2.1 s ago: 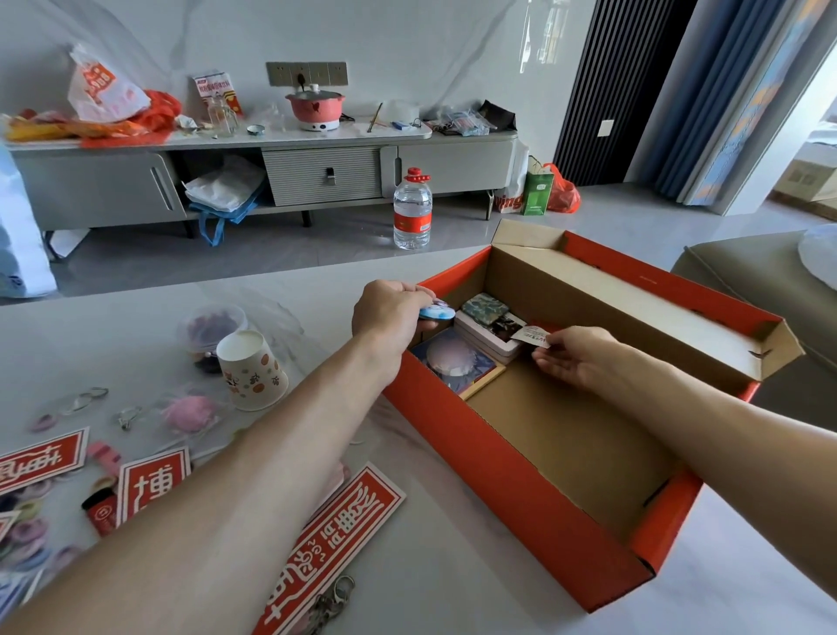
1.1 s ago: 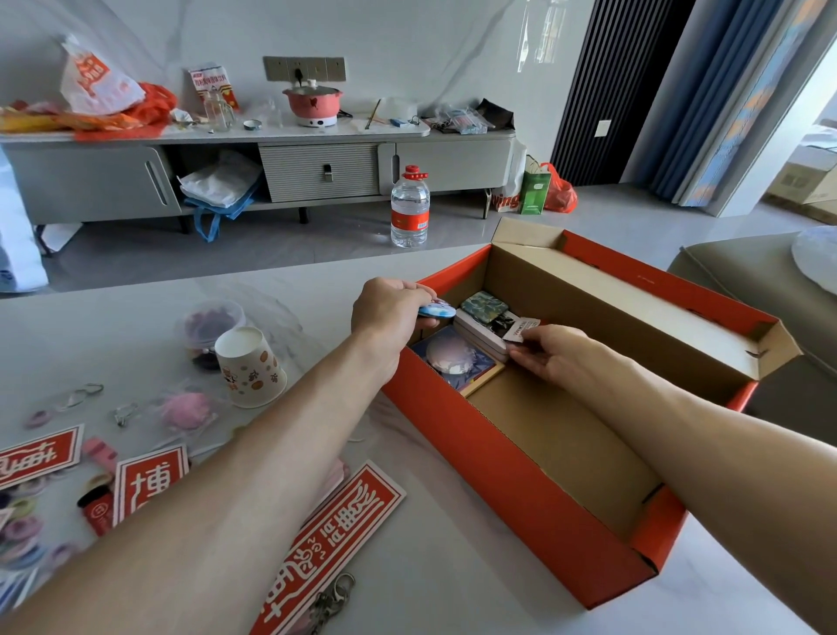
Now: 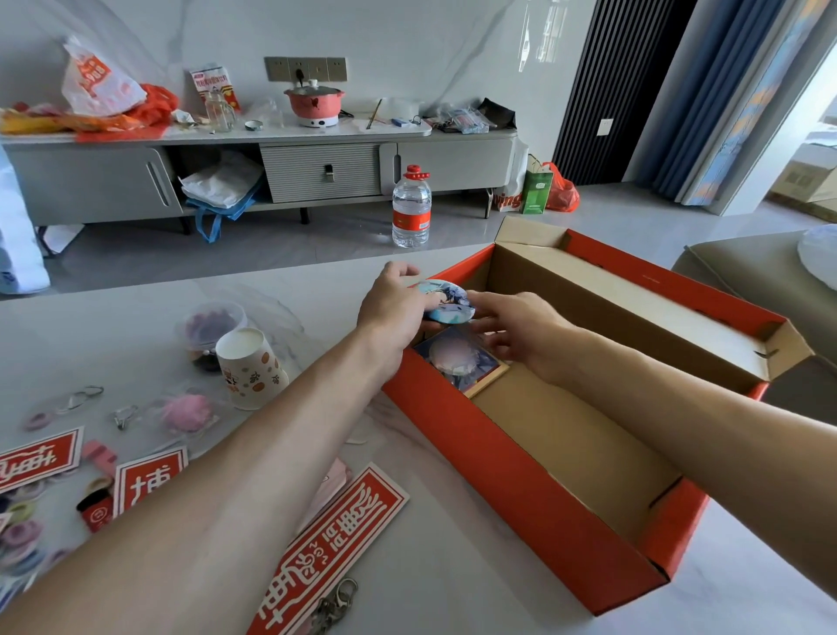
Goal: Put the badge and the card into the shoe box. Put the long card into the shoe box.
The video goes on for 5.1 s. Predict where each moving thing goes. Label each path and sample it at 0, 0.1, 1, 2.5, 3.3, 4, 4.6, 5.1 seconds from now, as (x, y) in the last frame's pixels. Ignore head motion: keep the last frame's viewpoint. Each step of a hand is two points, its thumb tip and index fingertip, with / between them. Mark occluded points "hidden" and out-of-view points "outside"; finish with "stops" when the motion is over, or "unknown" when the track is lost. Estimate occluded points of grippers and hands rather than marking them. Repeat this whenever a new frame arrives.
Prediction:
round blue badge: (446, 301) (448, 300) (488, 304) (473, 313) stops
long red card: (330, 550) (330, 550) (330, 550) (325, 535) (209, 556) outside outside outside
long red card: (150, 483) (150, 483) (150, 483) (138, 547) (42, 554) outside outside outside
left hand: (437, 298)/(424, 282) (444, 296)/(422, 290) (421, 296)/(425, 299) (132, 571)/(80, 532) outside outside outside outside
right hand: (462, 302)/(465, 318) (442, 309)/(448, 319) (509, 317)/(494, 322) (214, 621)/(246, 613) (189, 530)/(204, 500) (52, 587)/(34, 585) outside outside

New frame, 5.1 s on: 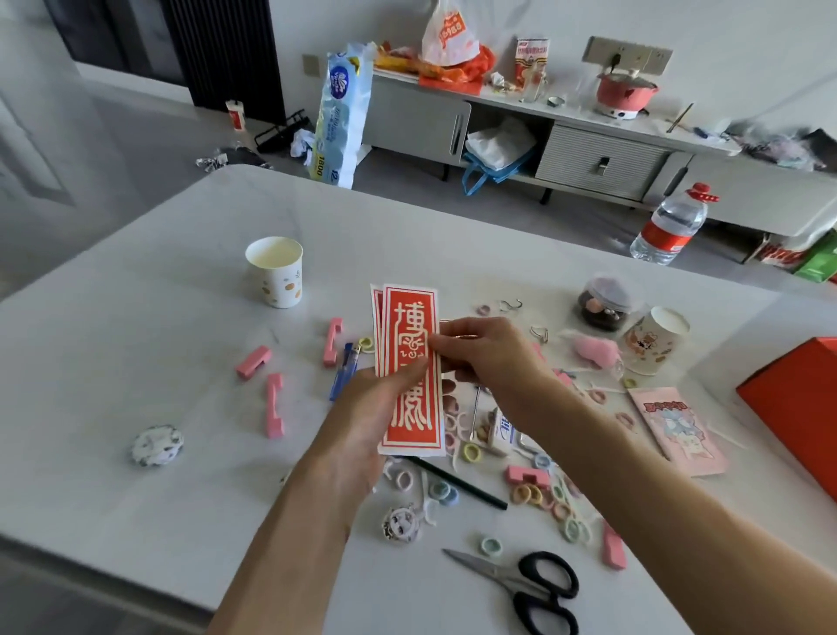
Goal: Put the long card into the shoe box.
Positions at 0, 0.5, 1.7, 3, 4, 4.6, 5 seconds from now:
long red card: (403, 371) (371, 363) (582, 431) (669, 426) (710, 428) outside outside
long red card: (403, 371) (371, 363) (589, 432) (682, 428) (726, 433) outside outside
long red card: (412, 369) (370, 363) (604, 435) (706, 434) (757, 443) outside outside
long red card: (454, 336) (443, 333) (620, 462) (679, 428) (722, 432) outside outside
left hand: (429, 358)/(442, 372) (386, 344)/(402, 353) (636, 471)/(634, 457) (677, 457)/(658, 454) (677, 464)/(685, 484) outside outside
right hand: (427, 338)/(427, 342) (467, 344)/(465, 336) (637, 446)/(639, 438) (710, 407)/(738, 367) (787, 434)/(812, 377) outside outside

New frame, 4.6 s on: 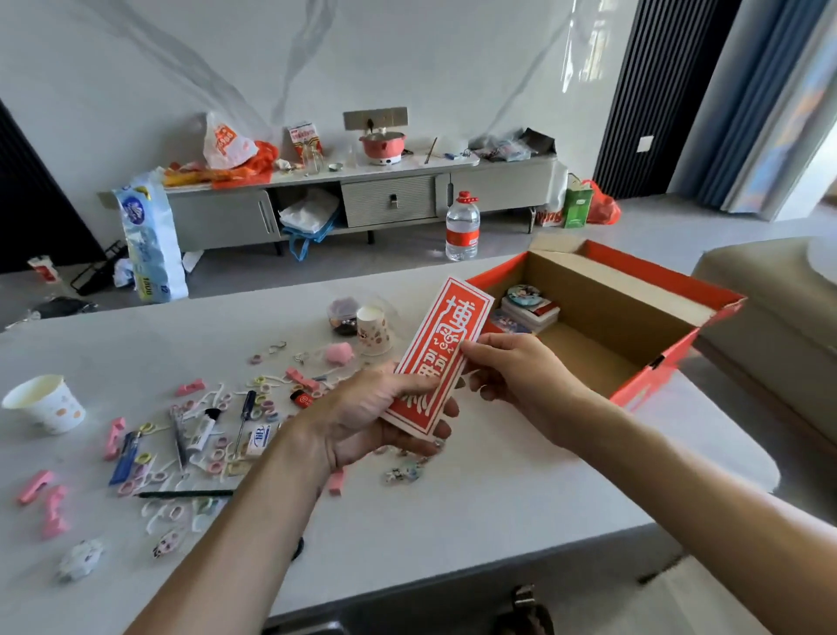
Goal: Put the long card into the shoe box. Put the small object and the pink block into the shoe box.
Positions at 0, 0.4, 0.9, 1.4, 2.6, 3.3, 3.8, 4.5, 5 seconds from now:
long red card: (439, 356) (565, 312) (548, 344) (543, 345) (555, 332) stops
long red card: (439, 356) (564, 313) (548, 344) (543, 346) hidden hidden hidden hidden hidden
long red card: (439, 356) (564, 313) (548, 344) (543, 346) hidden hidden hidden hidden hidden
long red card: (439, 356) (564, 313) (548, 344) (543, 346) hidden hidden hidden hidden hidden
small clear lidded tub: (344, 316) (344, 316) (344, 316) (344, 316) (347, 315) (290, 308) (298, 442) (348, 501) (330, 481)
left hand: (439, 380)/(448, 379) (501, 290)/(481, 308) (501, 320)/(475, 319) (501, 319)/(476, 321) (259, 396)/(258, 384) (284, 369)/(261, 340) (256, 486)/(259, 443) (253, 537)/(254, 503) (222, 499)/(220, 483)
right hand: (463, 340)/(451, 356) (580, 314)/(581, 314) (563, 350)/(565, 353) (555, 346)/(565, 351) (340, 325)/(346, 298) (266, 306)/(284, 298) (264, 433)/(281, 400) (327, 542)/(312, 467) (287, 508)/(305, 460)

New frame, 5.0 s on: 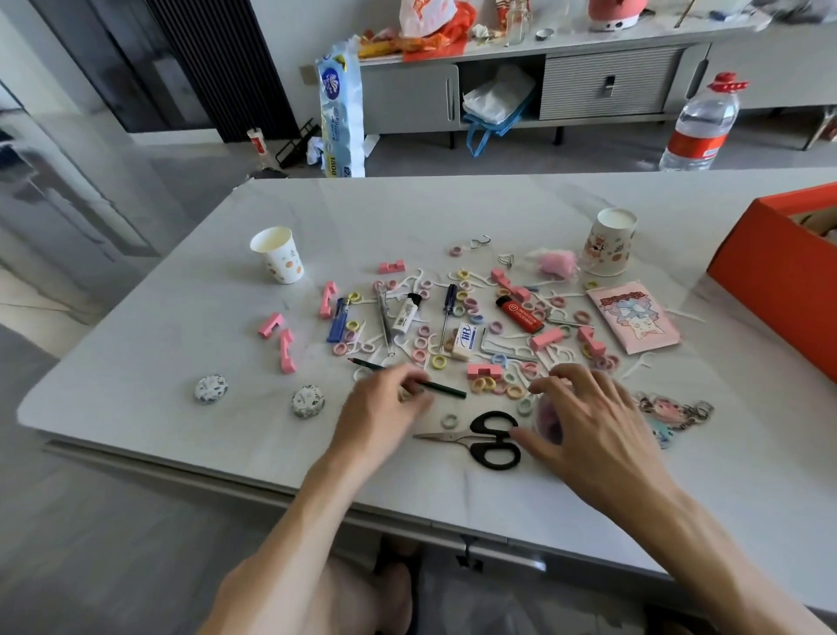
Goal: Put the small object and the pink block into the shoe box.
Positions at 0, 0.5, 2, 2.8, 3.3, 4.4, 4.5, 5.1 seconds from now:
red shoe box: (785, 268) (785, 268) (785, 268) (785, 268) (785, 268) (785, 268) (785, 268) outside
small clear lidded tub: (555, 416) (573, 437) (573, 437) (573, 437) (617, 423) (834, 245) outside outside
pink notched block: (286, 351) (272, 342) (364, 266) (455, 301) (492, 293) (808, 254) (810, 255) (774, 301)
pink notched block: (327, 299) (327, 299) (380, 272) (474, 314) (518, 304) (831, 263) (833, 264) (811, 305)
pink notched block: (510, 284) (510, 284) (510, 284) (493, 335) (515, 330) hidden hidden hidden
left hand: (433, 396)/(430, 378) (294, 345)/(286, 332) (378, 273)/(384, 276) (494, 290)/(500, 302) (550, 299)/(553, 305) outside outside (808, 289)/(810, 293)
right hand: (512, 432)/(531, 383) (476, 373)/(471, 359) (555, 308)/(555, 297) (500, 340)/(504, 340) (620, 429)/(627, 354) (819, 252)/outside (832, 248)/outside outside

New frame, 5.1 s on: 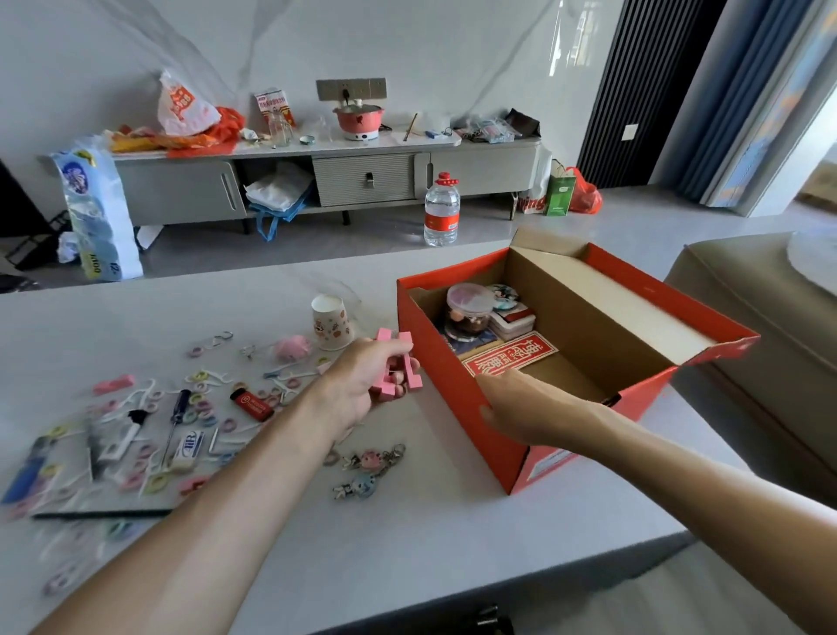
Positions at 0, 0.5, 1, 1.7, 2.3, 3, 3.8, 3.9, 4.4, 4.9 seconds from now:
red shoe box: (549, 354) (518, 368) (524, 380) stops
pink notched block: (386, 363) (344, 359) (360, 394) (390, 352) (367, 351) (371, 411) (393, 387) (397, 383) (410, 369) (391, 363)
pink notched block: (409, 360) (372, 353) (377, 397) (413, 361) (406, 338) (408, 380) (429, 354) (421, 370) (429, 366) (406, 358)
pink notched block: hidden hidden (392, 360) (422, 367) (437, 351) (439, 358) (464, 328) (444, 335) (452, 326) (436, 324)
left hand: (408, 349)/(406, 352) (368, 350)/(372, 345) (397, 375)/(408, 368) (404, 330)/(414, 332) (363, 324)/(378, 331) (407, 361)/(424, 370) (410, 339)/(423, 345) (405, 338)/(419, 345) (416, 338)/(419, 337) (392, 331)/(392, 322)
right hand: (481, 402)/(486, 409) (420, 444)/(431, 453) (388, 396)/(389, 367) (405, 364)/(416, 391) (414, 360)/(418, 364) (421, 379)/(428, 373) (437, 337)/(424, 353) (424, 343)/(417, 359) (424, 340)/(422, 347) (439, 334)/(422, 343)

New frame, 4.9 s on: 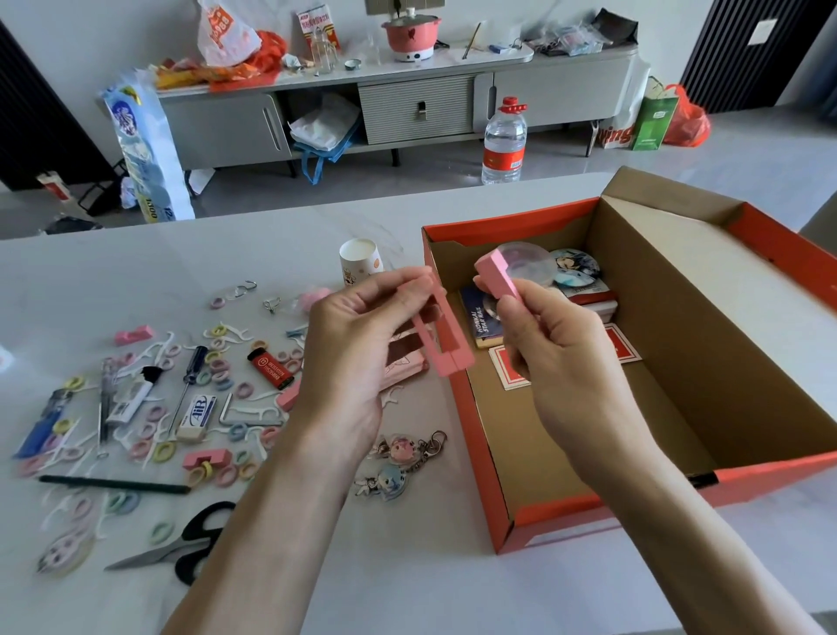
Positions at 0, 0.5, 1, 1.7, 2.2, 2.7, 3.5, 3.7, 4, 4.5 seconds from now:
pink notched block: (429, 334) (415, 343) (423, 338) (444, 355) (461, 365) (436, 343) (439, 352) (485, 333) (485, 380) (468, 349)
pink notched block: (451, 327) (438, 334) (447, 333) (464, 345) (468, 357) (444, 324) (447, 332) (495, 317) (487, 373) (469, 345)
pink notched block: (498, 279) (479, 313) (508, 304) (474, 332) (471, 349) (449, 311) (452, 318) (502, 306) (489, 368) (472, 341)
left hand: (432, 288)/(434, 275) (420, 302)/(428, 291) (433, 299)/(441, 283) (444, 303)/(457, 299) (450, 321)/(455, 336) (419, 303)/(426, 322) (427, 310)/(431, 332) (433, 301)/(439, 322) (457, 352)/(428, 321) (472, 364)/(456, 323)
right hand: (504, 295)/(476, 308) (515, 303)/(502, 310) (534, 285)/(511, 284) (457, 291)/(464, 301) (455, 310)/(450, 306) (441, 365)/(457, 296) (452, 372)/(464, 320) (496, 351)/(515, 329) (490, 399)/(523, 387) (464, 370)/(485, 370)

